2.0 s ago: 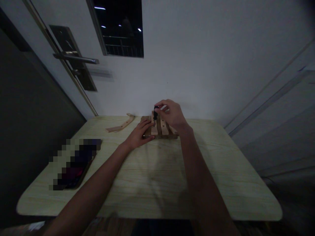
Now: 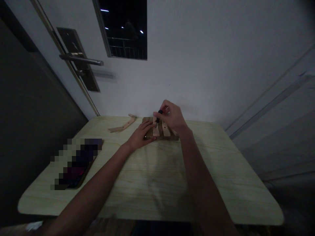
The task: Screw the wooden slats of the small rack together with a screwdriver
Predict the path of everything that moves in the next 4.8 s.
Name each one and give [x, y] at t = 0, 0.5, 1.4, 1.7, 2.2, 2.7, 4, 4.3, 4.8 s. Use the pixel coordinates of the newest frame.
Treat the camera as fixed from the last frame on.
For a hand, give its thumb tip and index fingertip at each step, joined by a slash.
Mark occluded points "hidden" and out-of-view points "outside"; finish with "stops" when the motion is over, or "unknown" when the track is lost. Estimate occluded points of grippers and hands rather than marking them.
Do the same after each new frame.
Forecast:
right hand: [153, 113]/[159, 112] [157, 111]/[152, 109] [158, 112]/[154, 108] [155, 112]/[157, 110] [158, 111]/[157, 109] [157, 110]/[155, 109] [156, 113]/[154, 111] [155, 113]/[154, 110] [157, 111]/[154, 107]

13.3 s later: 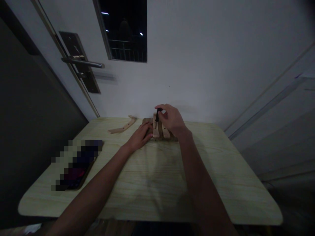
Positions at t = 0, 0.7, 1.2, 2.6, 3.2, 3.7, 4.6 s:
right hand: [159, 113]/[154, 109] [158, 112]/[153, 109] [153, 113]/[154, 113] [153, 112]/[157, 113] [161, 114]/[155, 108] [158, 115]/[155, 111] [158, 112]/[154, 109]

